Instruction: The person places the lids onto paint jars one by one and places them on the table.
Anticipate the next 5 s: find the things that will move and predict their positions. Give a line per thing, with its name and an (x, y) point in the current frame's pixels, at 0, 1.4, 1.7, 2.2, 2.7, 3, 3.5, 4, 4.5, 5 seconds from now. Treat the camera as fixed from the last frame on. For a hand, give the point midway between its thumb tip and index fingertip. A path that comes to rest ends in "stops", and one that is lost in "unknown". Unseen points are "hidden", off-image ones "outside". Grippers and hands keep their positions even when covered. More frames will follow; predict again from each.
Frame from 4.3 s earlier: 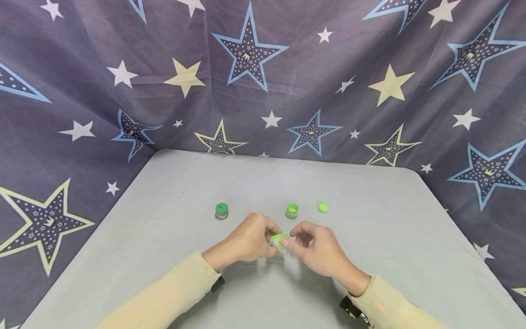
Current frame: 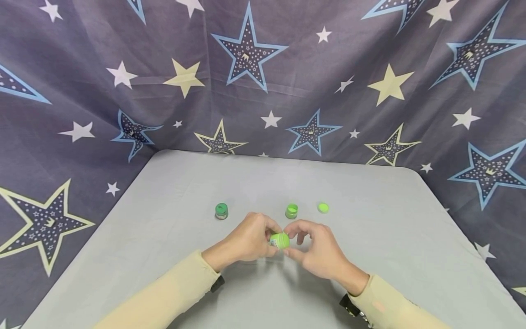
small lime green paint jar with label: (275, 240) (274, 239) (271, 235) (261, 227) (249, 226) (248, 229) (247, 233) hidden hidden hidden
lime green jar lid: (283, 240) (280, 238) (278, 235) (266, 226) (252, 224) (249, 226) (249, 229) hidden hidden hidden
left hand: (273, 244) (272, 243) (268, 238) (257, 230) (245, 230) (243, 231) (243, 232) (263, 221) (276, 211) (282, 208)
right hand: (277, 241) (278, 238) (282, 234) (284, 234) (287, 235) unknown

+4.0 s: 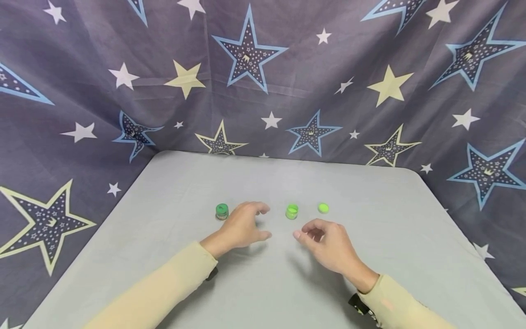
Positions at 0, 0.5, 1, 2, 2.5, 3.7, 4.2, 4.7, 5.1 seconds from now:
small bright green paint jar: (292, 212) (292, 212) (292, 212) (293, 211) (293, 210) (292, 212) (291, 217) (290, 225) (291, 230)
left hand: (264, 221) (277, 212) (283, 208) (285, 208) (285, 211) (283, 214) (282, 219) (283, 229) (283, 235)
right hand: (291, 233) (299, 226) (307, 220) (316, 214) (317, 214) (318, 210) stops

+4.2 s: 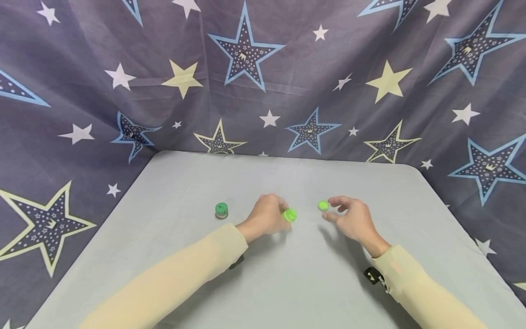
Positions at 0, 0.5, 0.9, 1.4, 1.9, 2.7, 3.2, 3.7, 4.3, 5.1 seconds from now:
small bright green paint jar: (289, 216) (289, 223) (289, 229) (290, 234) (291, 237) (288, 238) (286, 239) stops
lime green jar lid: (323, 206) (323, 206) (323, 206) (323, 206) (324, 206) (324, 205) (322, 210) (320, 215) (313, 225) (295, 239)
left hand: (281, 218) (282, 228) (282, 234) (284, 238) (284, 242) (282, 243) (280, 244) (278, 244) stops
right hand: (318, 207) (317, 205) (317, 204) (317, 203) (317, 205) (317, 205) (314, 210) (313, 217) (304, 227) (289, 240)

